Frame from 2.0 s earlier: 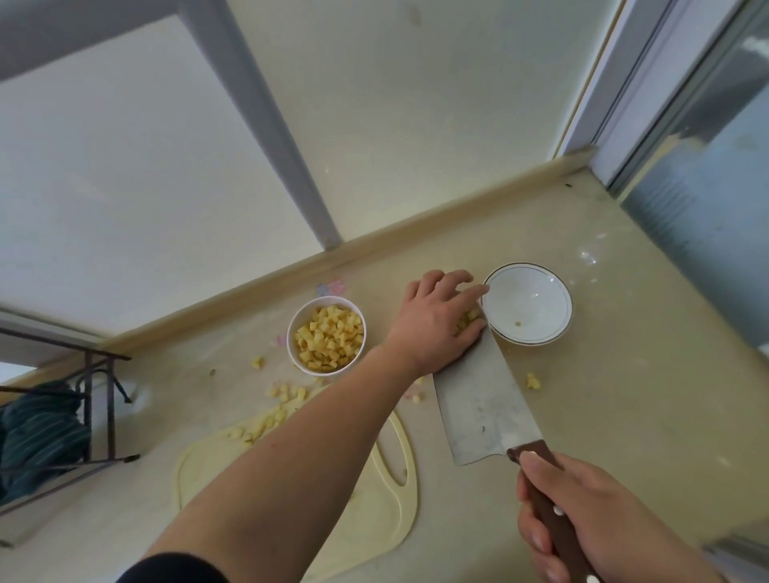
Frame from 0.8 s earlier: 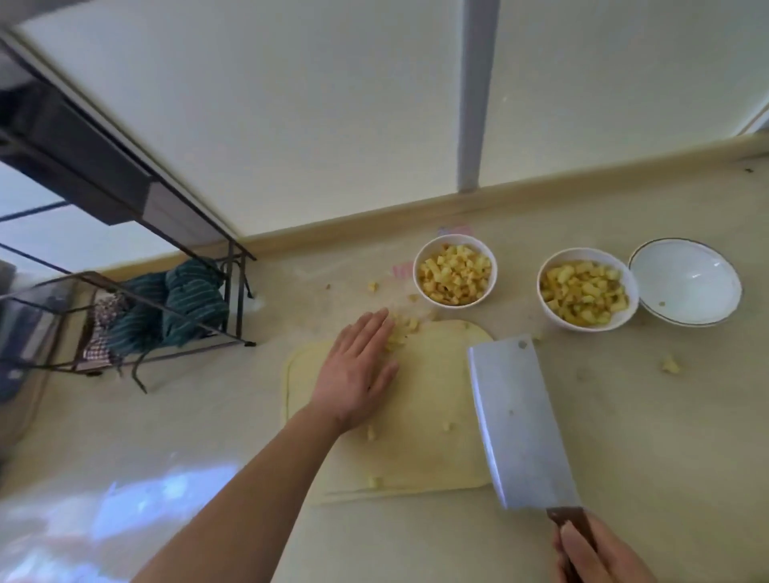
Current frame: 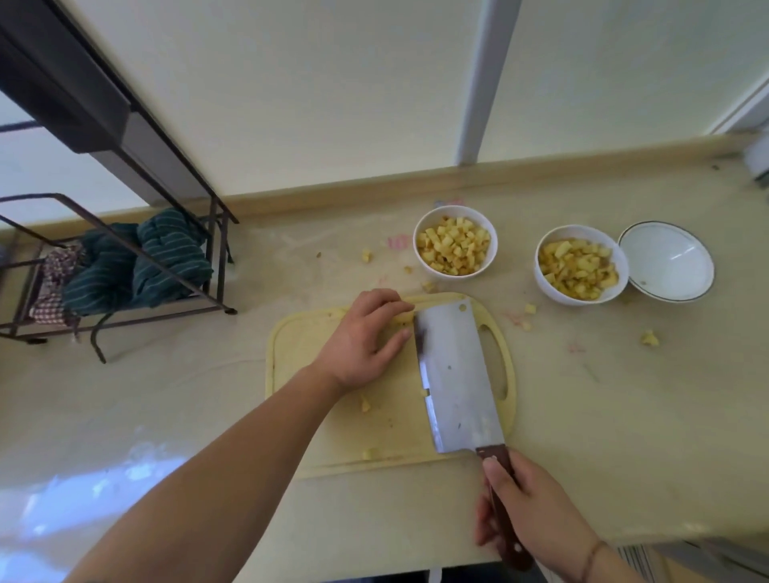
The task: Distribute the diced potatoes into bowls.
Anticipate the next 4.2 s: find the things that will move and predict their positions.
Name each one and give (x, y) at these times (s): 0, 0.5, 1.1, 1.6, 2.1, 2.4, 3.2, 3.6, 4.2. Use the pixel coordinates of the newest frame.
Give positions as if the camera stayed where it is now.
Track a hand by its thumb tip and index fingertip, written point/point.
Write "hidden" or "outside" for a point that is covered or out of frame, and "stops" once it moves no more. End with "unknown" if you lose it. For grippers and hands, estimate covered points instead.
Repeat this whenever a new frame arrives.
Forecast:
cleaver with brown wooden handle: (466, 406) (446, 400) (410, 409) (415, 410) (405, 413) (406, 413) (412, 414) (411, 413) (423, 418)
small batch of diced potatoes: hidden hidden (371, 356) (396, 349) (389, 369) (391, 367) (400, 368) stops
left hand: (406, 326)/(405, 306) (395, 329)/(398, 318) (360, 365)/(353, 336) (389, 361)/(386, 329) (323, 342)/(334, 323) (334, 360)/(342, 346) (373, 465)/(374, 436) (356, 459)/(358, 460) (383, 415)/(401, 403)
right hand: (486, 464)/(490, 486) (467, 455)/(462, 469) (425, 465)/(415, 469) (425, 467)/(429, 485) (428, 466)/(421, 471) (429, 468)/(422, 474) (438, 472)/(436, 485) (439, 472)/(439, 489) (450, 474)/(455, 496)

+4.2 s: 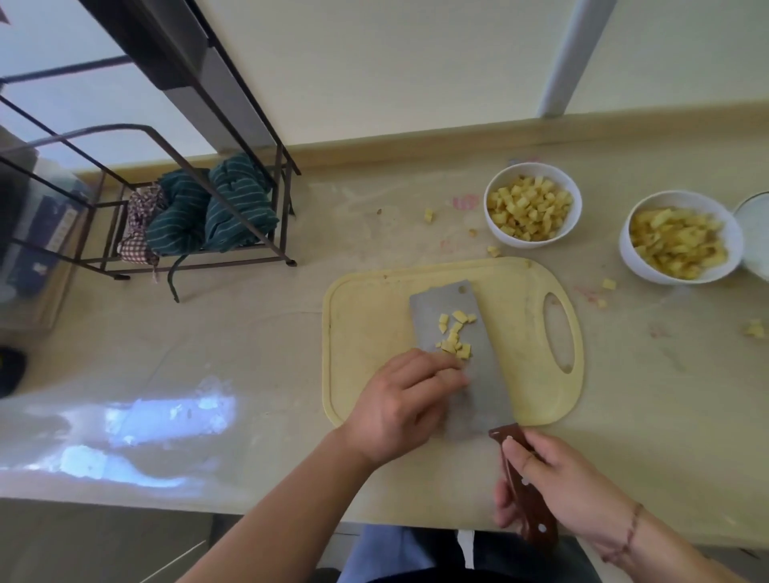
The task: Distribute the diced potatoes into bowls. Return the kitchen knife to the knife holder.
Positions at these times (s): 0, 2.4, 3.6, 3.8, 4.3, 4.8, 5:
cleaver with brown wooden handle: (477, 387) hidden hidden hidden hidden outside outside
small batch of diced potatoes: (454, 337) (648, 273) hidden hidden hidden hidden hidden

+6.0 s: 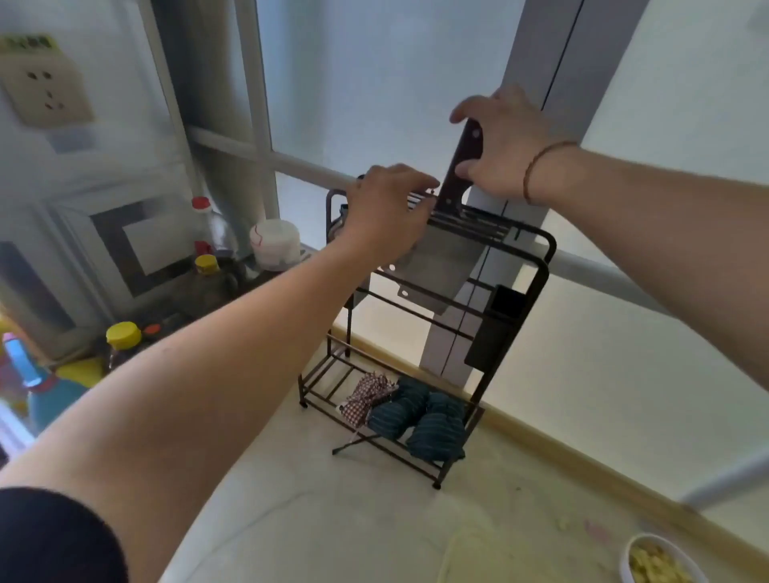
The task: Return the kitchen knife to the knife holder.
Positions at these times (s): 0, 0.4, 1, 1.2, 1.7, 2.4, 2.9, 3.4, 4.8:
cleaver with brown wooden handle: (442, 240) (438, 235) (431, 271) (431, 271) (431, 271) (431, 271) (431, 271) (431, 271) hidden
left hand: (430, 191)/(436, 179) (437, 194)/(435, 175) (595, 490)/(609, 483) (583, 532)/(582, 495) (576, 547)/(579, 537) outside outside outside outside
right hand: (459, 163)/(453, 112) (511, 162)/(536, 190) outside outside outside outside outside outside outside

